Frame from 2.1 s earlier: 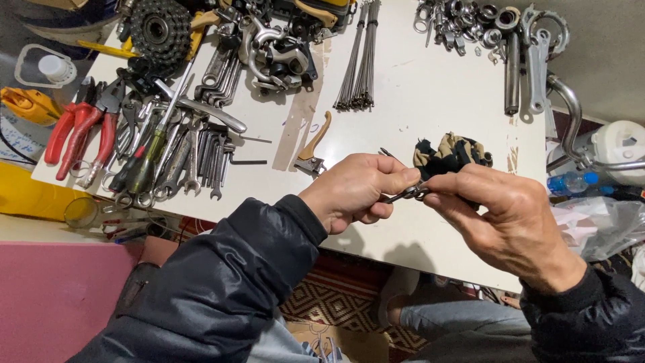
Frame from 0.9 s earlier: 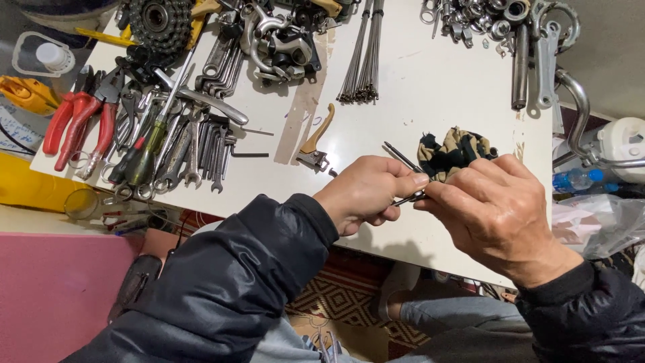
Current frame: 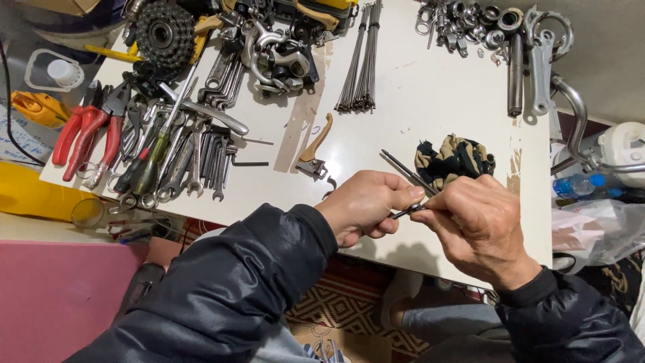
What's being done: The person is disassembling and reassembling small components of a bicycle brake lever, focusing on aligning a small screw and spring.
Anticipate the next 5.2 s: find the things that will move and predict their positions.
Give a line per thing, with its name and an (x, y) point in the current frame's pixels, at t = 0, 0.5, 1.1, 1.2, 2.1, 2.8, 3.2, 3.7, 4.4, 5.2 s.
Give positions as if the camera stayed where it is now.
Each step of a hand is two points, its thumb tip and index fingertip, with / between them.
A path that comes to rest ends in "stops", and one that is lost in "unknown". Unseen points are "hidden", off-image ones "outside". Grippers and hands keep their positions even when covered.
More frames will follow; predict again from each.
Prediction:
small dark combination wrench: (401, 213) (406, 205) (415, 182) (416, 180) (396, 181) (402, 201) (403, 207) (401, 213) (408, 187) (411, 173)
small steel combination wrench: hidden hidden (430, 192) (429, 202) (441, 181) hidden hidden hidden hidden (465, 175)
small brake lever screw with nut: (417, 207) (423, 197) (434, 168) (437, 166) (416, 169) (420, 194) (419, 201) (418, 207) (425, 174) (431, 156)
left hand: (416, 193)/(416, 205) (422, 180)/(422, 194) (432, 150)/(437, 162) (433, 148)/(439, 160) (414, 148)/(416, 166) (416, 180)/(411, 198) (418, 186)/(411, 206) (421, 192)/(410, 211) (424, 158)/(425, 171) (423, 141)/(426, 156)
right hand: (412, 211)/(436, 220) (423, 203)/(437, 208) (445, 175)/(447, 185) (451, 172)/(448, 186) (441, 188)/(443, 180) (433, 189)/(445, 195) (421, 200)/(440, 207) (420, 211)/(441, 220) (434, 184)/(444, 185) (451, 186)/(463, 174)

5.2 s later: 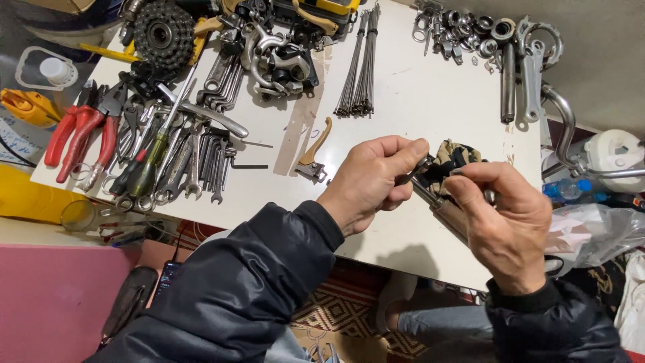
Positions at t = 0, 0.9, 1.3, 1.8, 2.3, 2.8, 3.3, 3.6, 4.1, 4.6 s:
small dark combination wrench: (406, 176) (403, 205) (404, 209) (411, 188) (408, 181) (410, 179) (412, 181) (410, 184) (409, 185) hidden
small steel combination wrench: (459, 178) hidden hidden (430, 195) (430, 207) (435, 201) (441, 214) (442, 218) (450, 214) (442, 217)
small brake lever screw with nut: (426, 160) (422, 198) (421, 203) (430, 176) (431, 167) (430, 166) (434, 169) (432, 172) (432, 174) (430, 164)
left hand: (418, 145)/(420, 160) (419, 184)/(417, 203) (421, 187)/(415, 204) (427, 155)/(426, 170) (422, 144)/(425, 158) (419, 146)/(421, 162) (424, 154)/(424, 166) (421, 153)/(426, 166) (422, 157)/(422, 170) (413, 149)/(413, 159)
right hand: (445, 190)/(457, 178) (427, 201)/(436, 198) (420, 210)/(441, 213) (431, 175)/(431, 194) (437, 169)/(429, 185) (438, 176)/(431, 173) (442, 183)/(432, 187) (444, 184)/(433, 189) (444, 184)/(437, 199) (441, 192)/(434, 166)

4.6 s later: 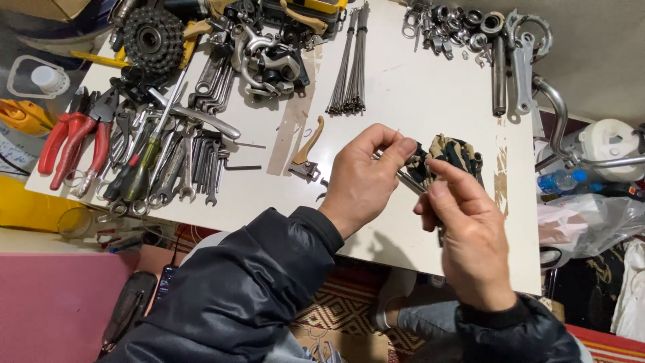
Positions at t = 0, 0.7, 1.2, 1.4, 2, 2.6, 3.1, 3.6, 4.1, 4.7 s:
small steel combination wrench: (437, 214) (401, 208) (405, 209) (405, 212) (408, 208) (409, 206) hidden hidden hidden hidden
right hand: (436, 189)/(428, 163) (417, 182)/(414, 153) (420, 182)/(422, 149) (421, 180)/(420, 147) (418, 179)/(420, 149) (421, 180)/(421, 152) (424, 178)/(427, 152) (423, 173)/(426, 145) stops

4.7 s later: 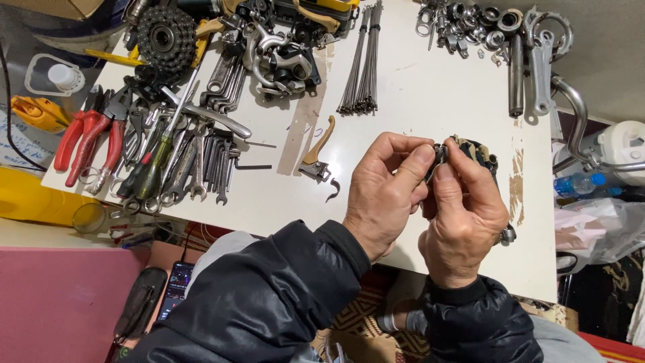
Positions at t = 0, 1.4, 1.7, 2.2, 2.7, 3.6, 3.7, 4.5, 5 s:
small dark combination wrench: hidden (411, 180) (412, 179) hidden hidden (402, 166) (402, 167) (410, 176) (411, 180)
small steel combination wrench: hidden hidden hidden hidden hidden (434, 171) (435, 189) (438, 198) (434, 191)
small brake lever screw with nut: (440, 152) (434, 151) (435, 150) (431, 152) (428, 153) (420, 136) (422, 136) (433, 149) (434, 151)
left hand: (427, 156)/(429, 151) (418, 152)/(417, 153) (419, 151)/(419, 150) (429, 148)/(428, 144) (420, 144)/(426, 139) (409, 135)/(423, 136) (409, 132)/(424, 135) (421, 146)/(435, 146) (425, 148)/(439, 146)
right hand: (441, 174)/(448, 148) (438, 174)/(440, 146) (436, 170)/(441, 144) (432, 164)/(435, 139) (426, 165)/(428, 138) (434, 178)/(432, 147) (442, 176)/(436, 149) (438, 176)/(439, 141) (437, 175)/(439, 143)

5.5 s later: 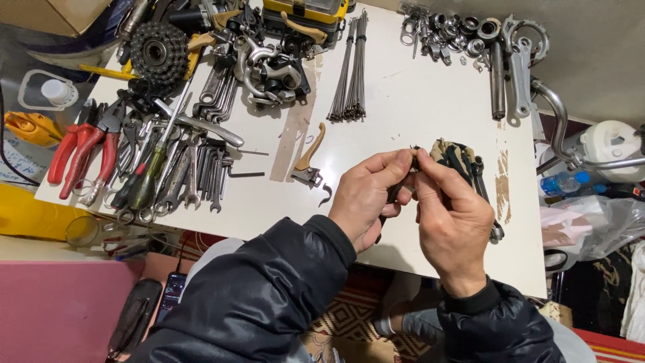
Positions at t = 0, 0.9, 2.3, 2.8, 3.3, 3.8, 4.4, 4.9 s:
small dark combination wrench: (393, 195) (395, 196) (391, 189) (396, 191) (402, 189) (406, 188) (394, 191) (391, 189)
small steel combination wrench: hidden hidden (420, 194) (435, 208) (434, 208) (435, 211) (431, 210) (423, 206)
small brake lever screw with nut: (414, 155) (415, 156) (414, 159) (421, 166) (426, 166) (427, 168) (420, 166) (413, 165)
right hand: (418, 179)/(418, 156) (421, 181)/(422, 154) (421, 179)/(421, 149) (435, 166)/(426, 158) (438, 170)/(433, 163) (442, 170)/(437, 167) (433, 169)/(427, 170) (426, 166)/(422, 169)

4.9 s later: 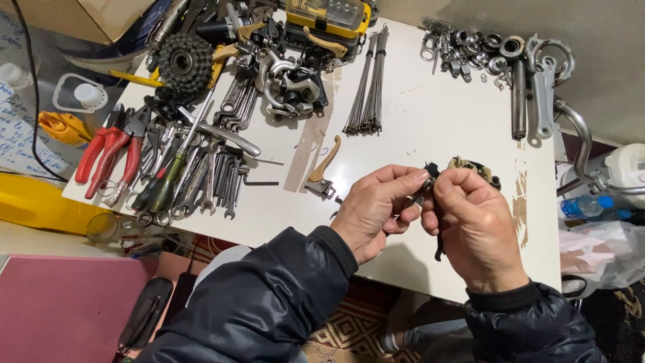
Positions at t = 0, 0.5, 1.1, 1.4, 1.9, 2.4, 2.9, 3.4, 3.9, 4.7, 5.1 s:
small dark combination wrench: (407, 204) (406, 203) (408, 203) (407, 209) (406, 211) (405, 209) (395, 234) (397, 226) (398, 217) (384, 195) (383, 195)
small steel combination wrench: (438, 222) (439, 222) (438, 215) (439, 211) (435, 211) (435, 210) hidden hidden hidden (415, 222) (412, 229)
small brake lever screw with nut: (430, 182) (429, 181) (429, 178) (430, 174) hidden hidden hidden (423, 196) (421, 193) (406, 176) (406, 178)
left hand: (418, 177)/(425, 177) (419, 175)/(423, 177) (418, 172)/(422, 176) (419, 175)/(424, 176) (414, 170)/(421, 172) (406, 172)/(420, 175) (415, 196)/(428, 195) (413, 190)/(424, 195) (409, 188)/(420, 189) (395, 171)/(404, 168) (395, 177)/(404, 171)
right hand: (443, 183)/(439, 186) (444, 181)/(442, 181) (444, 177)/(442, 179) (443, 175)/(442, 179) (428, 173)/(433, 178) (422, 177)/(429, 184) (429, 203)/(437, 207) (434, 205)/(435, 202) (433, 205)/(428, 194) (420, 189)/(412, 178) (420, 188)/(412, 179)

